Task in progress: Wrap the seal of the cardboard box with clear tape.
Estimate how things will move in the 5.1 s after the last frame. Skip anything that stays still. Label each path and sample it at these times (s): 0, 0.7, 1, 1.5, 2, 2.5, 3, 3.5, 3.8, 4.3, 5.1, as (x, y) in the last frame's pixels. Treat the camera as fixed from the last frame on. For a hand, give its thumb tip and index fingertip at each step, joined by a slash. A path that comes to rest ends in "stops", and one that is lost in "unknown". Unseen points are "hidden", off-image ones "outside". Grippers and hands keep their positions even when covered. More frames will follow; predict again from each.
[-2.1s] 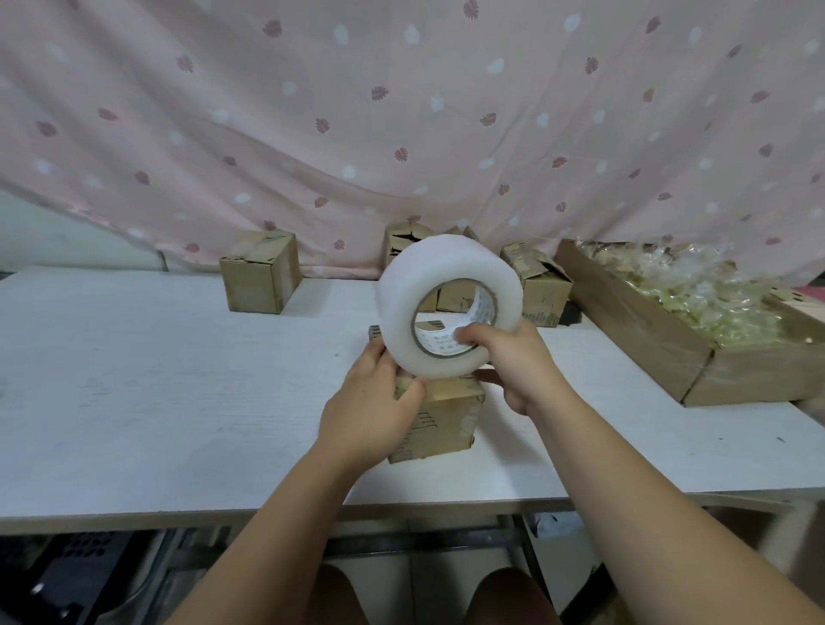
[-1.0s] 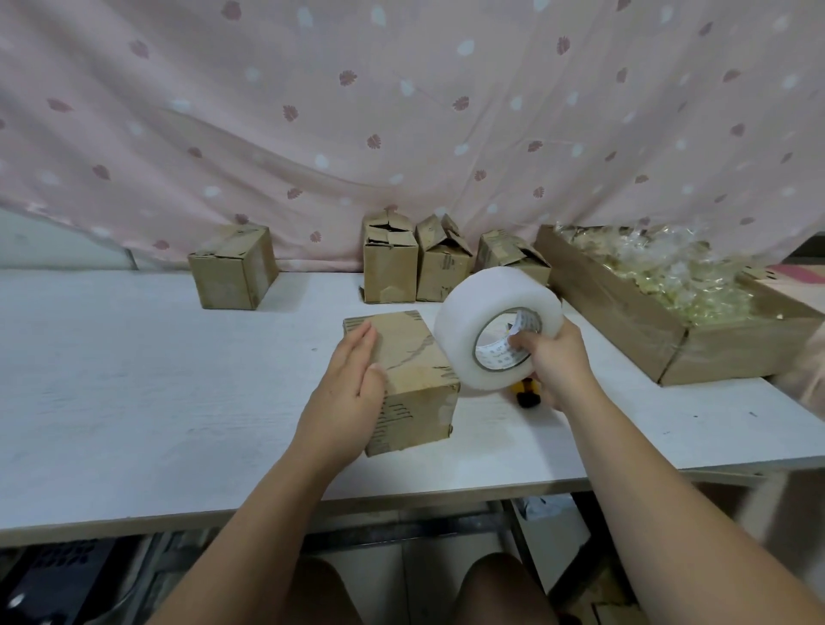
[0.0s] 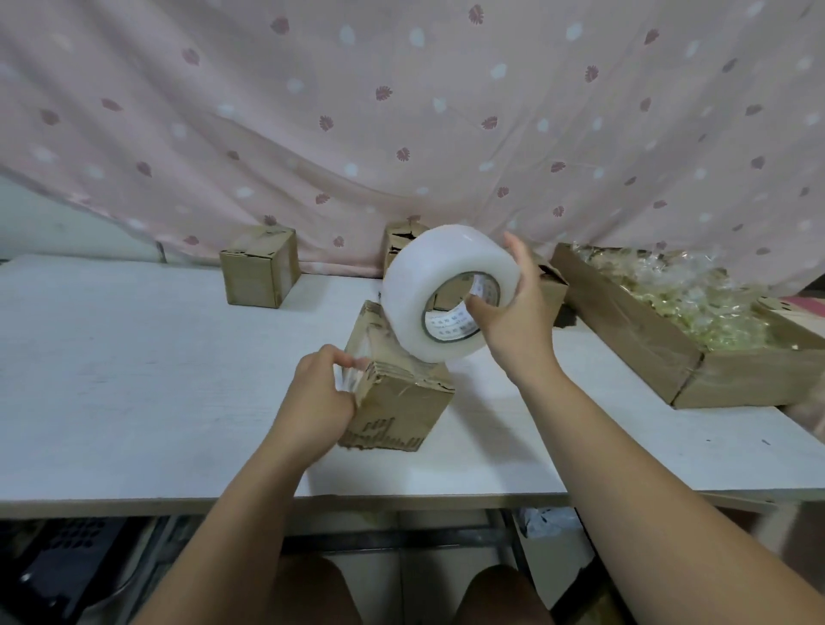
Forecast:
roll of clear tape: (451, 294) (409, 294) (452, 295) (494, 361) (483, 364) (485, 294) (466, 300) (511, 318) (530, 356) (519, 367) (408, 291)
small printed cardboard box: (396, 387) (388, 402) (387, 390) (389, 388) (387, 380) (430, 388) (423, 391) (422, 383) (422, 384) (418, 382) (400, 399)
left hand: (356, 381)/(358, 358) (382, 369)/(368, 328) (382, 367)/(370, 321) (386, 362)/(377, 322) (443, 375)/(425, 317) (395, 345)/(405, 312) (431, 359)/(424, 329) (423, 359)/(407, 318) (422, 360)/(418, 328) (480, 390)/(458, 332) (397, 359)/(383, 335)
right hand: (466, 295)/(497, 229) (410, 317)/(417, 297) (455, 312)/(467, 293) (507, 362)/(520, 335) (502, 368)/(520, 336) (505, 284)/(523, 259) (456, 327)/(464, 320) (522, 335)/(529, 317) (548, 369)/(554, 359) (537, 382)/(549, 374) (417, 318)/(422, 317)

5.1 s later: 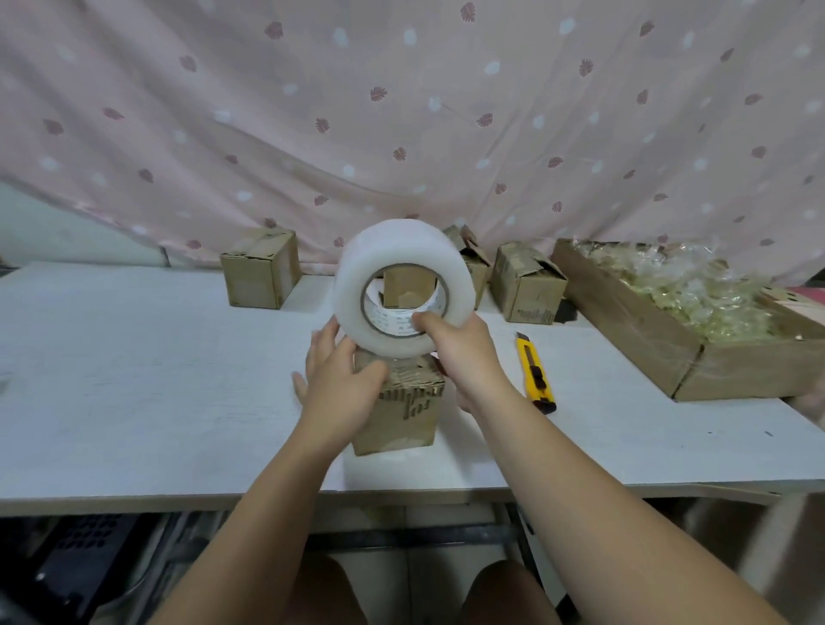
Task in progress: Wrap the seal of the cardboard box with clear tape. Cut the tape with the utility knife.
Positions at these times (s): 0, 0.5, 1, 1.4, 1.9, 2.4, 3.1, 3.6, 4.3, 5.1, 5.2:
roll of clear tape: (404, 289) (462, 288) (497, 355) (490, 357) (504, 354) (498, 360) (486, 361) (463, 364) stops
small printed cardboard box: (397, 396) (398, 383) (399, 381) (394, 375) (372, 372) (338, 361) (314, 349) (310, 344) stops
yellow utility knife: (535, 372) (535, 372) (535, 372) (535, 372) (535, 372) (535, 372) hidden hidden (527, 286) (401, 220) (406, 225)
left hand: (393, 356)/(380, 333) (394, 353)/(365, 312) (393, 354)/(377, 318) (472, 356)/(422, 333) (418, 360)/(414, 311) (361, 349)/(373, 302) (382, 325)/(355, 319) (371, 317)/(346, 315) (390, 324)/(352, 308) (387, 322)/(344, 297) (390, 322)/(337, 278)
right hand: (413, 315)/(418, 314) (477, 306)/(482, 302) (512, 361)/(525, 347) (506, 360)/(530, 343) (525, 352)/(542, 339) (519, 356)/(548, 330) (499, 360)/(524, 338) (532, 333)/(528, 342) (524, 297)/(511, 271) (386, 206)/(389, 232) (390, 225)/(399, 242)

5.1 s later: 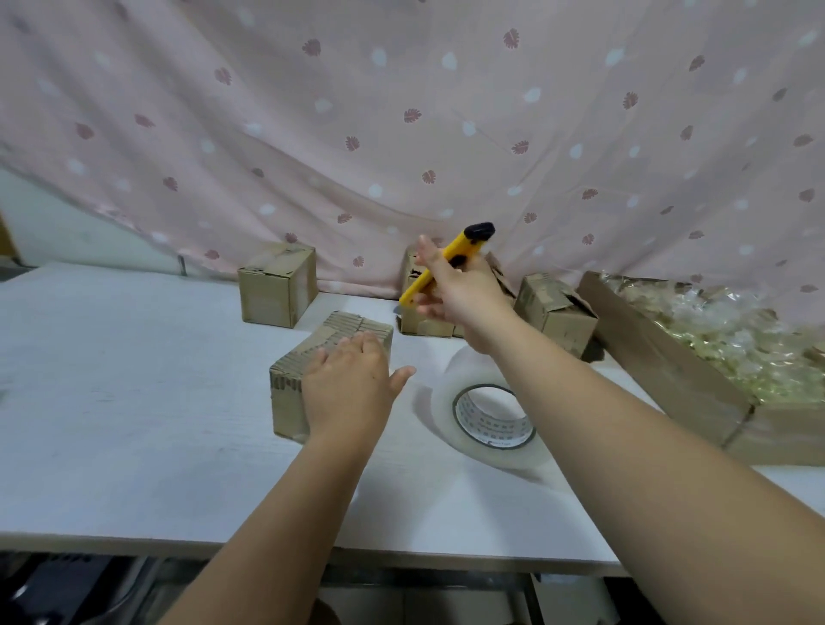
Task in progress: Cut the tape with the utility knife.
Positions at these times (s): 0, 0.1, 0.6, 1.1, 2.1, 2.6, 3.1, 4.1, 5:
small printed cardboard box: (322, 372) (322, 372) (326, 372) (327, 375) (328, 375) (326, 376) (325, 378) (314, 380) (297, 383)
yellow utility knife: (445, 264) (450, 270) (455, 282) (435, 286) (433, 287) (455, 268) (453, 343) (429, 381) (419, 390)
left hand: (408, 356)/(363, 325) (410, 356)/(357, 305) (410, 356)/(356, 305) (409, 358)/(356, 309) (414, 361)/(361, 313) (417, 362)/(360, 319) (418, 370)/(385, 331) (411, 377)/(366, 362) (395, 374)/(347, 357)
right hand: (417, 235)/(416, 261) (419, 254)/(427, 272) (435, 291)/(437, 285) (409, 302)/(419, 294) (413, 303)/(420, 300) (430, 267)/(445, 271) (429, 346)/(431, 329) (406, 404)/(420, 353) (446, 400)/(434, 398)

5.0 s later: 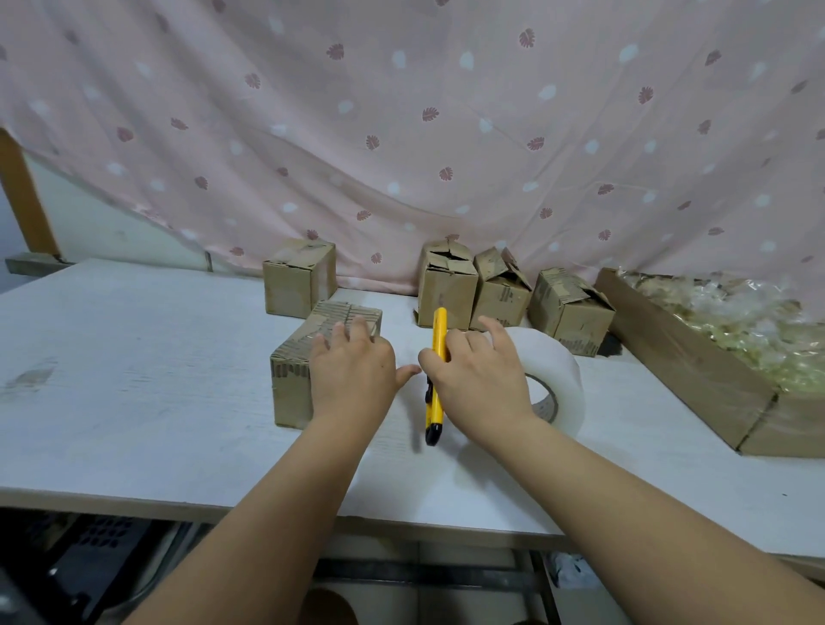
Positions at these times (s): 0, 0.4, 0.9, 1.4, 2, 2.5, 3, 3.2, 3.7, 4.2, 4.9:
small printed cardboard box: (321, 361) (320, 359) (320, 353) (344, 359) (360, 336) (365, 299) (357, 281) (358, 280) (351, 283) stops
yellow utility knife: (437, 374) (425, 384) (413, 397) (409, 408) (409, 411) (401, 380) (394, 383) (395, 383) (397, 382) (396, 385) (523, 315)
left hand: (414, 358)/(367, 343) (376, 333)/(373, 306) (369, 323)/(362, 311) (350, 389)/(336, 337) (375, 361)/(357, 319) (391, 316)/(369, 284) (375, 299)/(369, 262) (382, 293)/(364, 252) (391, 335)/(406, 369) (373, 347)/(381, 345) (392, 357)/(383, 344)
right hand: (464, 384)/(452, 382) (459, 410)/(443, 400) (441, 391)/(424, 392) (439, 384)/(418, 391) (438, 384)/(418, 394) (429, 361)/(411, 368) (422, 350)/(407, 372) (423, 351)/(407, 371) (414, 366)/(404, 364) (410, 368)/(398, 365) (478, 321)/(509, 291)

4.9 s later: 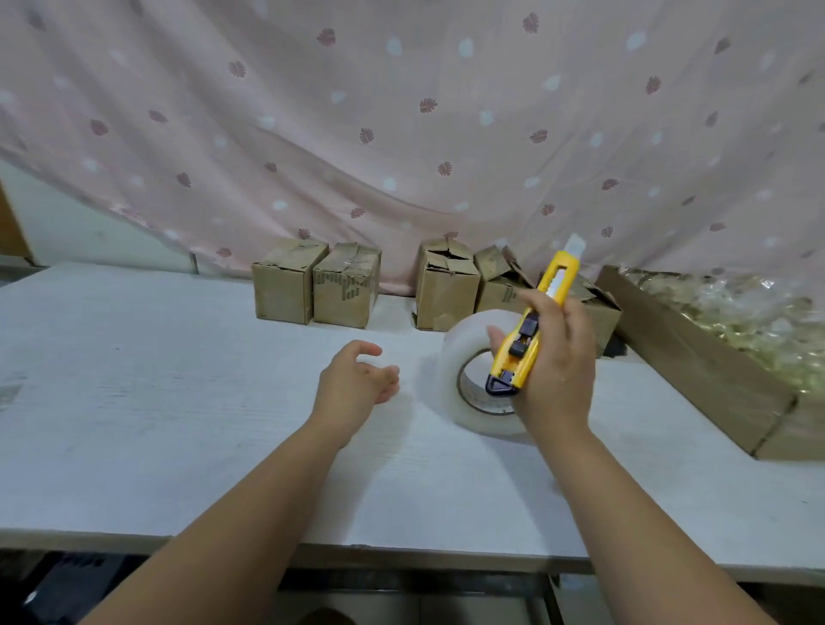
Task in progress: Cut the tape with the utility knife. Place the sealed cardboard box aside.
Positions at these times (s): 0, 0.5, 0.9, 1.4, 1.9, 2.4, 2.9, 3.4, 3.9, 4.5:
roll of clear tape: (491, 374) (479, 369) (490, 365) (529, 366) (536, 367) stops
small cardboard box with loose flaps: (446, 283) (446, 283) (446, 283) (446, 283) (446, 283) (446, 283) (446, 283) (449, 281) (441, 281) (373, 311)
yellow utility knife: (535, 320) (562, 387) (567, 370) (608, 376) (619, 382) (646, 399) (619, 410) (602, 389) (605, 391) (602, 401)
left hand: (393, 364)/(383, 351) (383, 373)/(377, 343) (400, 375)/(399, 344) (444, 382)/(446, 325) (481, 418)/(451, 378) (487, 428)/(432, 370) (437, 371)/(434, 348) (474, 289)/(468, 262) (466, 284)/(443, 266) (412, 341)/(383, 299)
right hand: (486, 327)/(519, 294) (502, 383)/(527, 359) (517, 376)/(542, 341) (561, 371)/(592, 344) (567, 379)/(598, 354) (606, 376)/(614, 362) (633, 419)/(605, 382) (602, 381)/(604, 390) (598, 388)/(601, 400) (605, 392)/(615, 372)

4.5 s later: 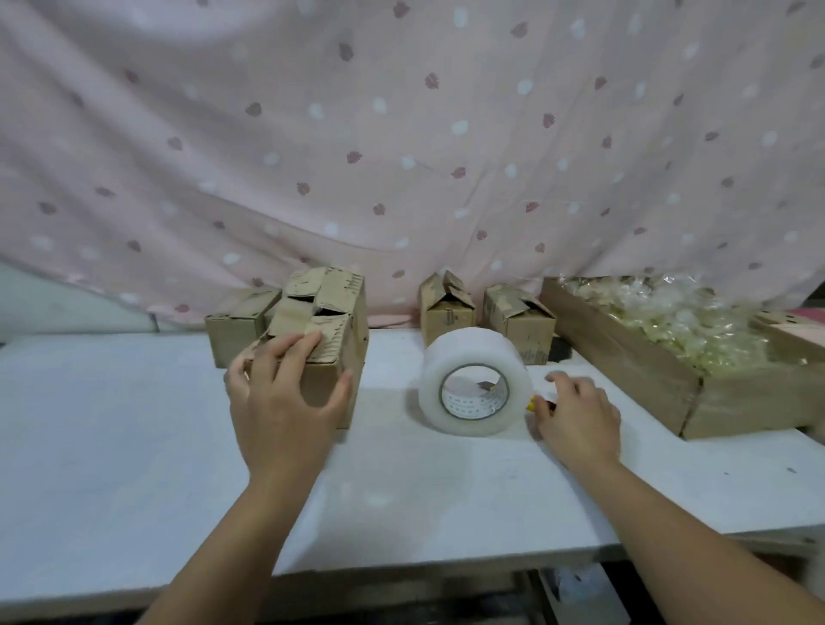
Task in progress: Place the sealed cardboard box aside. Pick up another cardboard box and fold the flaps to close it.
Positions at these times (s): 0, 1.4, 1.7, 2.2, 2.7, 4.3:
roll of clear tape: (474, 381) (474, 381) (474, 381) (462, 379) (447, 370) (575, 360)
small cardboard box with loose flaps: (313, 348) (312, 435) (321, 433) (323, 430) (328, 420) (375, 430)
yellow utility knife: (532, 403) (535, 440) stops
left hand: (345, 371)/(315, 337) (272, 414)/(296, 361) (274, 413)/(298, 362) (297, 399)/(299, 367) (304, 399)/(306, 371) (341, 394)/(336, 376)
right hand: (543, 395)/(552, 375) (333, 409)/(347, 368) (507, 385)/(550, 355) (468, 397)/(482, 409) (466, 359)/(474, 356) (539, 329)/(525, 313)

